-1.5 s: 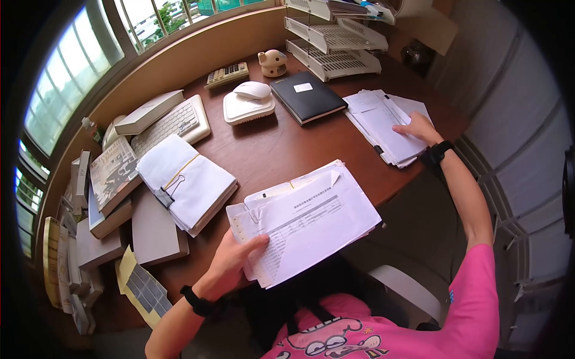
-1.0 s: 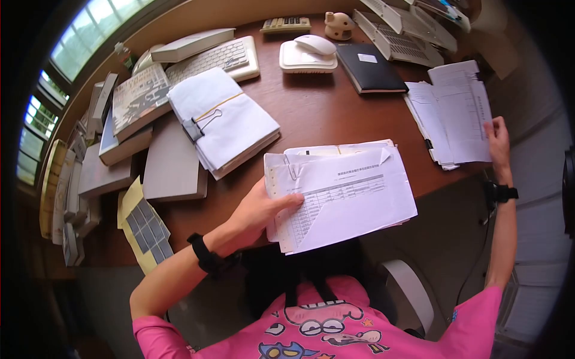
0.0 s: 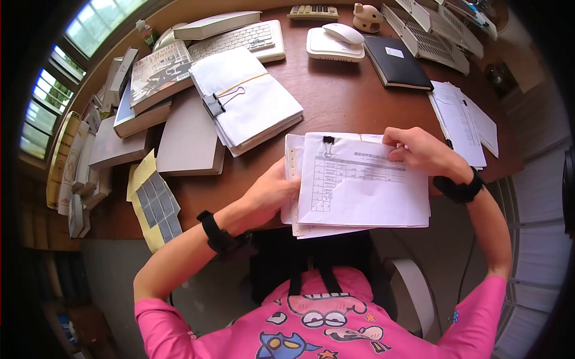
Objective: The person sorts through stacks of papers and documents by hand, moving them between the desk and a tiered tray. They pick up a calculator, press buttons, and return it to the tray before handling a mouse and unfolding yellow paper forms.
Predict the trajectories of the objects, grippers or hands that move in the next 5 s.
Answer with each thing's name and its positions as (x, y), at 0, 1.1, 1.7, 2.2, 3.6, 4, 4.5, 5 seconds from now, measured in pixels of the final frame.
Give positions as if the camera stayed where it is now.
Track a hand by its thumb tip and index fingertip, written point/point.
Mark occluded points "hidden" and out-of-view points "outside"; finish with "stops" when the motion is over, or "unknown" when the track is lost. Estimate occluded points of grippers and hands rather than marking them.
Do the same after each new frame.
thick stack of documents: (350, 190) (369, 163) (345, 137) (356, 171) (352, 177) stops
printed statement with black binder clip: (364, 181) hidden (345, 135) (354, 168) hidden hidden hidden hidden
binder-clipped statement with folded corner: (458, 124) (458, 124) (458, 124) (470, 147) (360, 165) stops
paper-clipped expense form: hidden hidden hidden hidden (474, 119) (466, 112) (478, 132) (473, 137)
folded statement with black binder clip: hidden hidden hidden hidden (473, 131) (461, 123) (471, 140) (469, 146)
left hand: (317, 174)/(319, 162) (322, 188)/(315, 151) (304, 135)/(301, 125) (316, 169)/(317, 166) (308, 172)/(310, 159) stops
right hand: (392, 157)/(390, 148) (402, 178)/(415, 141) (460, 152)/(472, 139) (496, 163)/(498, 153) (436, 152)/(448, 123) (481, 154)/(477, 145) (480, 177)/(483, 167) (489, 163)/(490, 152)

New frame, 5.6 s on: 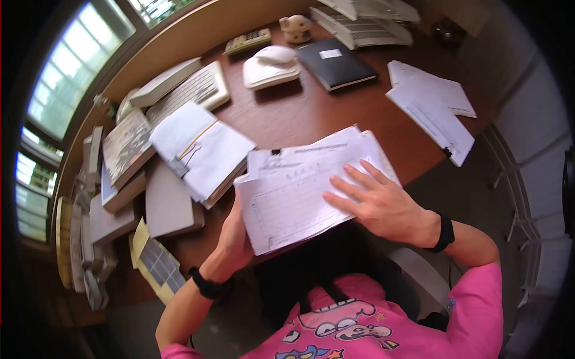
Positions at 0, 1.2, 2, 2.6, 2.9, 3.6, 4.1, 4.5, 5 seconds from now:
thick stack of documents: (310, 190) (309, 198) (311, 194) (305, 186) (308, 191) (303, 180) (312, 193) (313, 192) (308, 204)
binder-clipped statement with folded corner: (292, 159) (265, 158) (307, 188) hidden hidden hidden hidden hidden hidden
paper-clipped expense form: (310, 197) (311, 183) (322, 140) (307, 194) (310, 194) (318, 195) (322, 195) (317, 194) hidden
folded statement with black binder clip: (431, 118) (431, 118) (431, 118) (431, 118) (431, 118) (431, 118) (431, 114) (438, 85) (304, 188)
left hand: (242, 188)/(274, 190) (264, 202)/(274, 191) (241, 184)/(273, 185) (265, 204)/(255, 187) (272, 228)/(242, 190) (272, 217)/(262, 194) (277, 208)/(275, 200) (278, 205)/(278, 202) (219, 188)/(264, 185)
right hand: (358, 206)/(331, 192) (365, 187)/(352, 175) (403, 188)/(396, 163) (360, 175)/(381, 135) (360, 186)/(373, 141) (346, 195)/(351, 160) (461, 154)/(457, 131) (477, 139)/(472, 122) (375, 193)/(351, 183)

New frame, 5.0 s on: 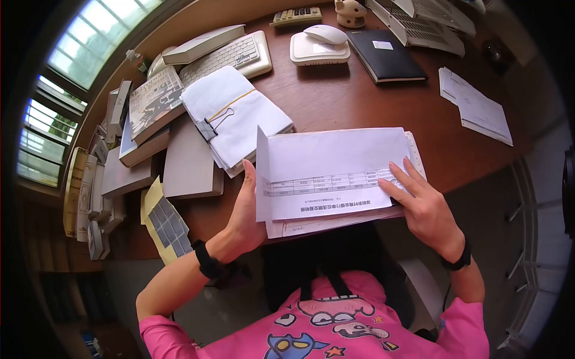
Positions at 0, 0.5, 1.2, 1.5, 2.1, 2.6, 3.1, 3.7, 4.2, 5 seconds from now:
thick stack of documents: (337, 193) (333, 193) (240, 113) (372, 141) (404, 174) (400, 162) (399, 172) (359, 195) stops
paper-clipped expense form: hidden hidden (247, 128) (375, 151) (407, 184) hidden hidden (359, 201) stops
folded statement with black binder clip: (334, 175) (347, 178) (396, 167) (401, 154) (413, 123) hidden hidden hidden hidden hidden
handwritten expense form: (483, 117) (483, 117) (483, 117) (483, 117) (483, 117) (483, 117) (483, 117) (485, 113) (505, 125) (478, 103)
left hand: (247, 159)/(294, 164) (293, 182)/(297, 180) (175, 164)/(165, 139) (293, 149)/(292, 140) (363, 186)/(341, 157) (355, 185)/(311, 131) (352, 194)/(353, 170) (316, 186)/(319, 182) (314, 185)/(317, 181) (314, 184)/(314, 179)
right hand: (406, 198)/(385, 181) (435, 189)/(419, 167) (452, 167)/(456, 149) (479, 153)/(449, 161) (455, 190)/(455, 157) (442, 184)/(453, 153) (458, 218)/(452, 163) (501, 126)/(502, 128) (522, 145)/(522, 139) (481, 111)/(479, 86)

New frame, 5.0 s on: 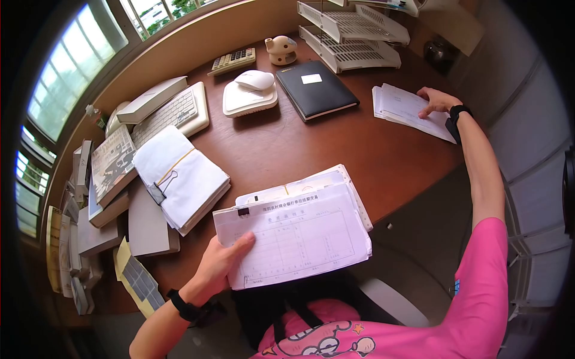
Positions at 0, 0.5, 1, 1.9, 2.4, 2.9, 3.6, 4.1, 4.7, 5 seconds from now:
thick stack of documents: (295, 236) (295, 234) (291, 237) (292, 239) (287, 239) (278, 241) (281, 241) (279, 244) (278, 184) (283, 212)
paper-clipped expense form: (296, 241) (298, 239) (293, 243) (293, 244) (288, 244) (241, 266) hidden hidden hidden hidden
handwritten expense form: (418, 111) (414, 124) (415, 131) (368, 154) (365, 145) (285, 241) (284, 246) (282, 261) (295, 217) (293, 225)
left hand: (251, 235)/(254, 228) (253, 234)/(256, 228) (252, 235)/(255, 226) (251, 236)/(254, 227) (250, 235)/(255, 228) (224, 217)/(253, 225) (246, 254)/(243, 227) (239, 265)/(233, 235) (197, 241)/(180, 213) (239, 241)/(231, 215)
right hand: (422, 119)/(418, 94) (423, 126)/(417, 106) (421, 130)/(418, 114) (368, 163)/(350, 123) (384, 152)/(372, 143) (309, 272)/(296, 259) (350, 210)/(372, 155) (334, 245)/(331, 210) (352, 231)/(354, 193) (332, 223)/(329, 192)

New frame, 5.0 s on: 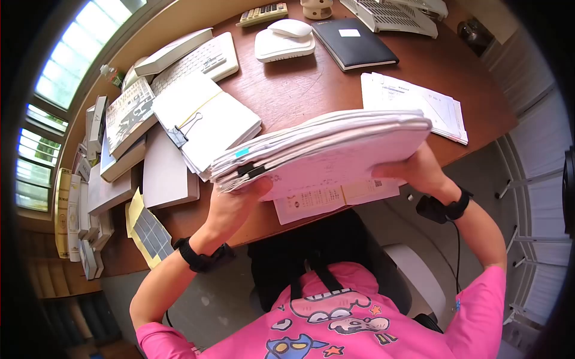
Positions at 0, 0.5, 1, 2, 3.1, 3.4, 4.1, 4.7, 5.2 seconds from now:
thick stack of documents: (323, 154) (313, 168) (315, 175) (305, 178) (300, 194) (301, 194) (301, 200) (299, 197) (292, 194)
handwritten expense form: (332, 171) (314, 165) (313, 170) hidden hidden hidden hidden hidden hidden
folded paper-clipped document: (418, 103) (408, 103) (407, 75) (318, 192) (295, 195) (297, 195) (296, 200) hidden hidden
diagonally folded paper-clipped statement: hidden hidden (402, 101) (402, 101) (407, 104) (411, 106) (338, 116) (300, 178) (287, 196)
left hand: (271, 184)/(263, 155) (268, 173)/(269, 158) (272, 178)/(276, 175) (263, 196)/(254, 171) (255, 195)/(256, 190) (256, 195)/(259, 193) (248, 192)/(258, 191) (249, 194)/(258, 190) (253, 198)/(256, 185)
right hand: (375, 171)/(373, 138) (433, 131)/(417, 88) (440, 102)/(425, 84) (374, 162)/(393, 109) (410, 112)/(407, 72) (422, 105)/(420, 84) (376, 116)/(347, 95) (369, 124)/(368, 119) (338, 167)/(323, 139)

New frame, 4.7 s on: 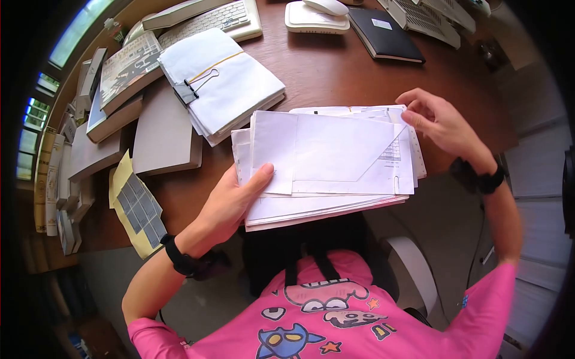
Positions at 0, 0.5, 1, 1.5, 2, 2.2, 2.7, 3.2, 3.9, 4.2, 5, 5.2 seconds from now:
thick stack of documents: (323, 175) (317, 171) (323, 218) (302, 202) (249, 203) (241, 205) (233, 205) (361, 130) (361, 141) (374, 147) (347, 156) (353, 173)
diagonally folded paper-clipped statement: (331, 154) (316, 173) (293, 184) (271, 195) (251, 206) (242, 209) (238, 218) (367, 139) (368, 147) (384, 169) hidden hidden
rubber-banded bundle of stamped invoices: (355, 112) (355, 112) (355, 112) (355, 112) (354, 144) (360, 144) (376, 135) (379, 128) (383, 113) (386, 105) (349, 125) (357, 144)
left hand: (269, 165)/(274, 162) (277, 170)/(274, 157) (267, 260)/(243, 212) (240, 236)/(231, 209) (199, 213)/(204, 210) (191, 218)/(197, 214) (185, 224)/(176, 208) (290, 125)/(289, 120) (334, 138)/(306, 114) (332, 178)/(296, 119) (320, 213)/(261, 143) (324, 227)/(263, 153)
right hand: (405, 114)/(401, 108) (367, 150)/(356, 118) (400, 203)/(393, 176) (369, 216)/(365, 169) (411, 177)/(392, 161) (427, 157)/(417, 147) (434, 158)/(420, 144) (444, 141)/(429, 132) (417, 144)/(422, 117) (418, 157)/(425, 119) (396, 196)/(395, 144) (400, 186)/(403, 138)

